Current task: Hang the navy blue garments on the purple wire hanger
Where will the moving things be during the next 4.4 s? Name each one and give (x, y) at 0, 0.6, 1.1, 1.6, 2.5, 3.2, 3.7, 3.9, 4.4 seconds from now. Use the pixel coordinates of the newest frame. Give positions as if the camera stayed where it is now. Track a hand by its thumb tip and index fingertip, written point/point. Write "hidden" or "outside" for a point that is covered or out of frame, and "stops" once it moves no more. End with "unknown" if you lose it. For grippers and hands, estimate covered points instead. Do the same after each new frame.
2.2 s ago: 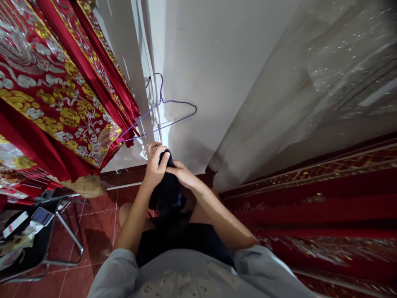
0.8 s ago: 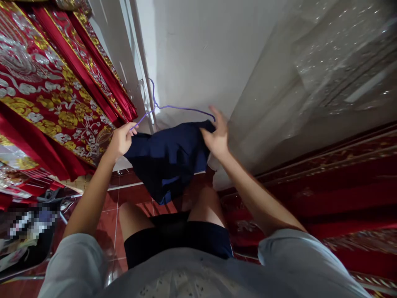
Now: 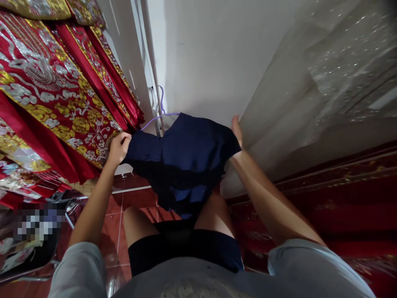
navy blue garment: (183, 157) (180, 161) (153, 200) (155, 189) (175, 162) (166, 152) (166, 153) (166, 154) (169, 151)
purple wire hanger: (161, 119) (156, 116) (149, 160) (138, 162) (156, 126) stops
left hand: (131, 136)/(133, 137) (144, 132)/(150, 122) (153, 171)/(154, 161) (136, 162)/(138, 159) (165, 165)/(169, 152) (168, 179)/(163, 173) (168, 179)/(159, 171) (169, 181)/(163, 174) (169, 182)/(171, 183)

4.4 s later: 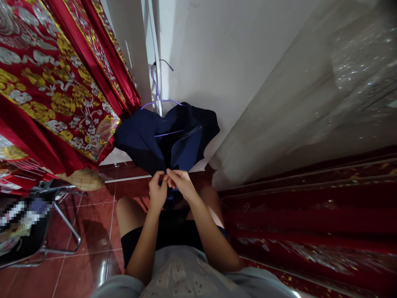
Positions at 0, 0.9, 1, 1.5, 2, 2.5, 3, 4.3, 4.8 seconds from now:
navy blue garment: (167, 142) (167, 154) (170, 156) (166, 156) (176, 138) (171, 183) (176, 166) (178, 151) (170, 156)
purple wire hanger: (161, 110) (161, 110) (161, 110) (161, 110) (161, 110) (161, 110) (161, 110) (161, 105) (153, 104)
left hand: (167, 176)/(168, 176) (168, 165)/(168, 163) (165, 158)/(165, 152) (158, 125)/(160, 128) (128, 147)/(129, 151) (161, 158)/(164, 160) (160, 171)/(159, 175) (123, 122)/(127, 125) (119, 117)/(119, 112)
right hand: (166, 168)/(165, 180) (161, 116)/(161, 132) (161, 121)/(162, 136) (164, 133)/(165, 145) (164, 149)/(164, 159) (168, 173)/(167, 162) (177, 130)/(166, 120) (211, 113)/(210, 115) unknown

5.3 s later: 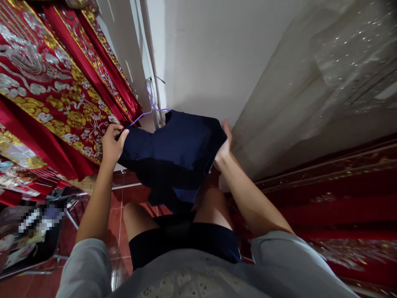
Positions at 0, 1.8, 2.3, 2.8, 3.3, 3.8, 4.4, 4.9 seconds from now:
navy blue garment: (174, 156) (165, 182) (177, 148) (175, 151) (173, 149) (169, 145) (170, 145) (169, 150)
purple wire hanger: (154, 114) (143, 160) (158, 101) (165, 117) stops
left hand: (127, 131)/(123, 129) (142, 162)/(148, 156) (135, 151)/(134, 136) (168, 165)/(172, 150) (169, 172)/(165, 180) (169, 175)/(156, 161) (168, 176)/(169, 173) (171, 170)/(171, 168)
right hand: (217, 117)/(196, 125) (196, 129)/(190, 139) (232, 102)/(214, 101) (232, 119)/(215, 120) (206, 149)/(215, 143) (171, 168)/(172, 173) (171, 175)/(172, 179) (171, 116)/(174, 122)

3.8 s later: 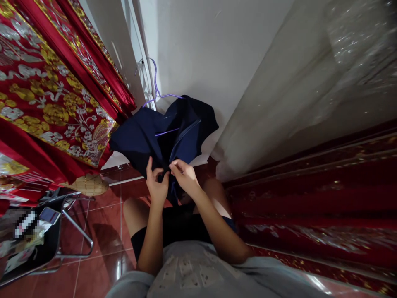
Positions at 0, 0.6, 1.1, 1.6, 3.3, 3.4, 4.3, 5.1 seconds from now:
navy blue garment: (166, 139) (167, 138) (167, 145) (176, 153) (173, 142) (170, 150) (174, 174) (178, 162)
purple wire hanger: (160, 108) (160, 108) (160, 108) (160, 108) (160, 108) (160, 108) (160, 108) (176, 103)
left hand: (168, 171)/(153, 157) (167, 172)/(168, 169) (170, 166)/(170, 164) (162, 117)/(166, 115) unknown
right hand: (169, 164)/(170, 168) (170, 171)/(171, 175) (168, 106)/(172, 113) (164, 115)/(167, 125) (171, 160)/(174, 167) (173, 158)/(173, 164) (172, 141)/(164, 138) unknown

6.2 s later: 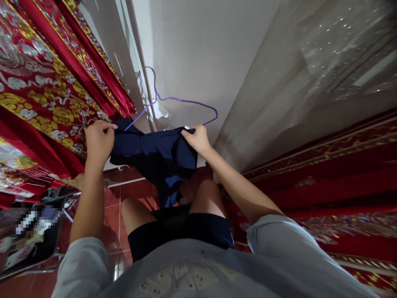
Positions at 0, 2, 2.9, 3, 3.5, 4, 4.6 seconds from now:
navy blue garment: (160, 157) (172, 148) (158, 192) (154, 182) (163, 144) (165, 150) (160, 142)
purple wire hanger: (160, 113) (151, 107) (155, 154) (146, 158) (130, 98) (147, 115) (145, 112)
left hand: (110, 129)/(119, 129) (122, 124)/(125, 128) (155, 167)/(157, 167) (145, 166)/(145, 175) (134, 132)/(128, 118) (157, 162)/(154, 165) (163, 170)/(155, 164)

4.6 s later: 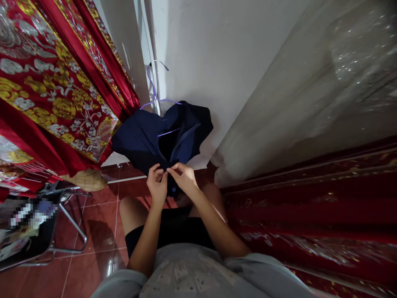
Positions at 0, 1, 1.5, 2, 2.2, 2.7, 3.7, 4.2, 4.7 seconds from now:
navy blue garment: (165, 142) (164, 157) (161, 147) (167, 145) (171, 164) (175, 169) (167, 154) (186, 143) (176, 149)
purple wire hanger: (159, 110) (159, 110) (159, 110) (159, 110) (159, 110) (159, 110) (166, 106) (156, 100) (159, 103)
left hand: (167, 172)/(159, 165) (154, 139)/(151, 126) (123, 117)/(125, 118) unknown
right hand: (168, 168)/(170, 172) (158, 122)/(163, 135) (161, 149)/(166, 157) (164, 157)/(166, 164) (168, 167)/(164, 160) (174, 136)/(166, 129) (199, 122)/(202, 110) unknown

